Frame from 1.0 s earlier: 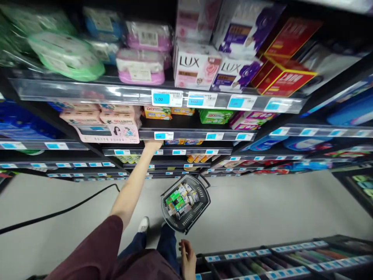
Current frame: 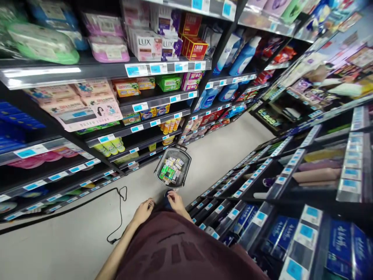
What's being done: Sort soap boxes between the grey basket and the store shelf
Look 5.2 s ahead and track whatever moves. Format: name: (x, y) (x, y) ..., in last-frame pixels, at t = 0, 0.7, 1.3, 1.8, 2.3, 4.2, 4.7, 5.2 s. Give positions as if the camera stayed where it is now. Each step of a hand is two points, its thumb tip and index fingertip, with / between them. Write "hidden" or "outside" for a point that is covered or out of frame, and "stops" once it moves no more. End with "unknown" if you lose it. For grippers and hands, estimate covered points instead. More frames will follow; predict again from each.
left hand: (152, 203)/(155, 202) (155, 201)/(157, 198) (172, 186)/(170, 187) (190, 163)/(188, 163) (181, 172)/(179, 172) unknown
right hand: (168, 196)/(167, 193) (173, 193)/(174, 193) (188, 186)/(188, 188) (204, 174)/(204, 176) (199, 177)/(199, 178) (189, 164)/(189, 162) unknown

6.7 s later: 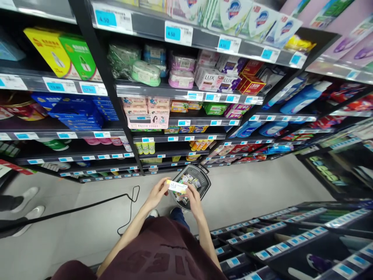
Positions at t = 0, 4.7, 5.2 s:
left hand: (169, 184)/(171, 180) (233, 203)/(233, 199) (231, 200)/(230, 197)
right hand: (187, 189)/(183, 184) (226, 207)/(227, 209) (229, 215)/(230, 218)

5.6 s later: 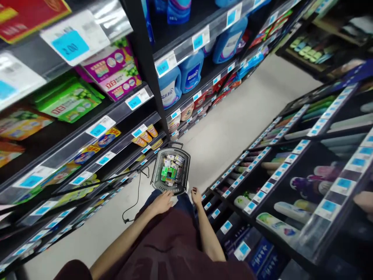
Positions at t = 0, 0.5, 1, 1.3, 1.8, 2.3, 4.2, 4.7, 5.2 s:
white and yellow Safeguard soap box: hidden hidden (172, 160) (172, 160) (175, 156) (174, 158) hidden hidden outside
left hand: (173, 202)/(175, 196) (167, 179)/(168, 176) (174, 171)/(173, 166) (175, 164)/(174, 159) (178, 160)/(178, 158) (175, 165)/(177, 161) unknown
right hand: (190, 185)/(191, 186) (185, 191)/(187, 191) (185, 182)/(189, 183) stops

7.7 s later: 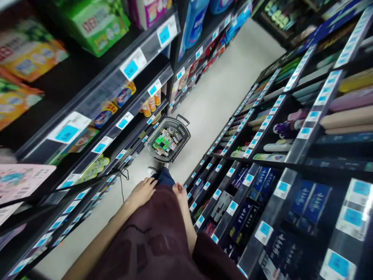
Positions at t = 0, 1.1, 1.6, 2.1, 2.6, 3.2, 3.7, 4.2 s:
left hand: (154, 188)/(158, 182) (155, 158)/(157, 156) unknown
right hand: (182, 174)/(179, 177) (171, 175)/(172, 176) (165, 204)/(164, 204) (190, 215)/(189, 211) (167, 179)/(164, 178) (172, 148)/(171, 145) (176, 140)/(179, 139) (176, 141)/(176, 140)

